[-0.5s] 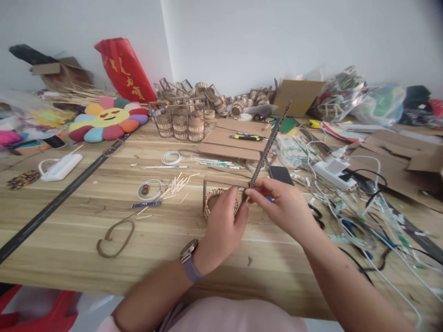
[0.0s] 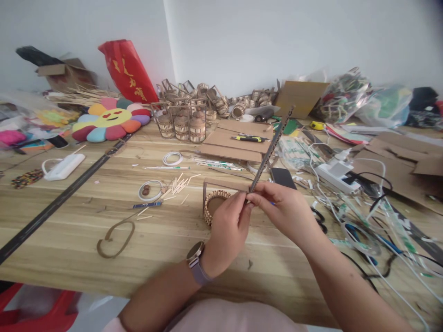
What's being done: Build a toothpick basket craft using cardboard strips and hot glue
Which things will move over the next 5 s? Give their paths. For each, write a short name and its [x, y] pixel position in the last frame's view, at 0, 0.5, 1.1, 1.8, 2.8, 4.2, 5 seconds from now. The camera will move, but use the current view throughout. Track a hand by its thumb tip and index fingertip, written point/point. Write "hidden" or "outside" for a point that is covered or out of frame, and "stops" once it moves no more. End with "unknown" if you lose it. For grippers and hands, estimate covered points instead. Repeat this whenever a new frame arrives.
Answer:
long straight cardboard strip: [267, 159] [264, 160] [253, 158] [232, 172] [231, 171] [232, 168] [258, 167]
black scissors: [319, 219] [319, 219] [319, 219] [319, 219] [319, 219] [368, 232] hidden
left hand: [247, 203]/[253, 206] [246, 200]/[250, 208] [241, 201]/[243, 210] [229, 207]/[235, 201] [230, 207]/[236, 201] [230, 208]/[235, 202] [235, 205]/[241, 210]
right hand: [250, 194]/[255, 204] [251, 196]/[247, 202] [247, 201]/[238, 205] [257, 210]/[253, 214] [272, 192]/[268, 195] [352, 233]/[341, 213] unknown

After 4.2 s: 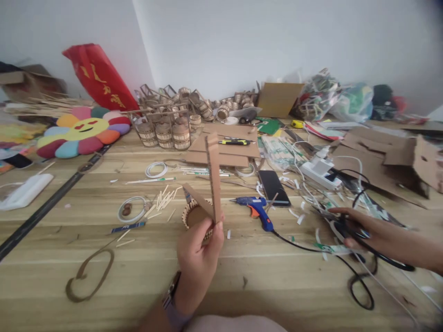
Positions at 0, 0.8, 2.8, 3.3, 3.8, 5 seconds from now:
long straight cardboard strip: [215, 181] [248, 177] [257, 189] [259, 190] [290, 194] [254, 281]
black scissors: [353, 232] hidden hidden hidden hidden [326, 214]
left hand: [216, 226]/[222, 218] [220, 224]/[228, 227] [224, 232]/[229, 232] [224, 233]/[231, 234] [248, 241]/[252, 254] [262, 243]/[262, 247]

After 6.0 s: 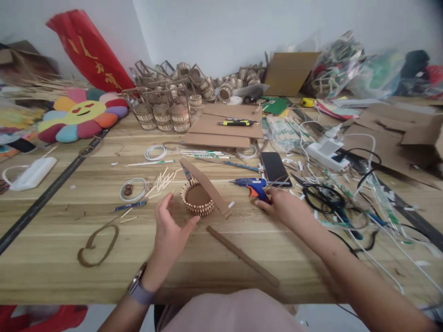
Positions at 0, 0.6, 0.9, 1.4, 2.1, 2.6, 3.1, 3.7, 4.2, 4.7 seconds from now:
toothpick basket with cardboard handle: [200, 210] [200, 210] [200, 210] [200, 210] [200, 210] [201, 205] [201, 200] stops
round toothpick basket without handle: [198, 196] [199, 194] [199, 194] [200, 194] [166, 206] [164, 201] stops
blue hot glue gun: [255, 187] [270, 179] [267, 183] [265, 190] [269, 183] [262, 195] [258, 198] [236, 215] [236, 218] [232, 218]
left hand: [196, 214]/[172, 195] [209, 214]/[175, 182] [202, 215]/[180, 193] [210, 216]/[194, 190] [170, 220]/[166, 223] [206, 219]/[205, 204] [202, 205]/[207, 204] [201, 208]/[207, 201] stops
right hand: [258, 200]/[265, 200] [268, 186]/[265, 188] [263, 192]/[261, 195] [266, 200]/[278, 207] [269, 203]/[271, 199] [256, 206]/[255, 207] [251, 208]/[253, 211] [231, 221]/[234, 219] stops

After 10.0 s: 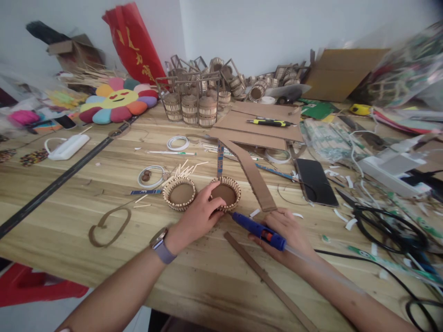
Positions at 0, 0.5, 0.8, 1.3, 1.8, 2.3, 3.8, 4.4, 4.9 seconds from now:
right hand: [252, 233]/[262, 232] [262, 225]/[263, 234] [261, 230]/[262, 233] [254, 233]/[261, 232] [255, 232]/[263, 233] [254, 232]/[265, 234] [256, 230]/[266, 235] [256, 231]/[266, 235] [269, 224]/[266, 230]

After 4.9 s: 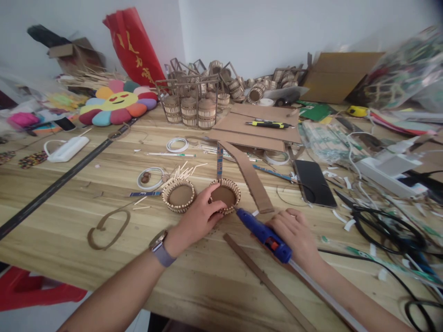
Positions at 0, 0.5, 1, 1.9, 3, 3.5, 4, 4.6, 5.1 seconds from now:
long straight cardboard strip: [267, 281] [267, 281] [261, 271] [255, 196] [245, 192] [242, 195] stops
blue hot glue gun: [267, 237] [292, 192] [288, 195] [288, 195] [288, 195] [288, 195] [288, 195] [288, 195] hidden
left hand: [222, 212]/[227, 210] [219, 212]/[225, 210] [219, 212]/[225, 208] [225, 216]/[230, 210] [233, 214]/[231, 214] [234, 218]/[230, 210] [232, 220]/[228, 212] [233, 216]/[234, 208] [234, 220]/[228, 211]
right hand: [268, 225]/[266, 232] [294, 192]/[296, 196] [276, 283]/[282, 292] [238, 212]/[241, 212] [235, 208]/[240, 211] [241, 209]/[238, 209] [236, 214]/[229, 214] [237, 213]/[231, 214] [265, 191]/[257, 191]

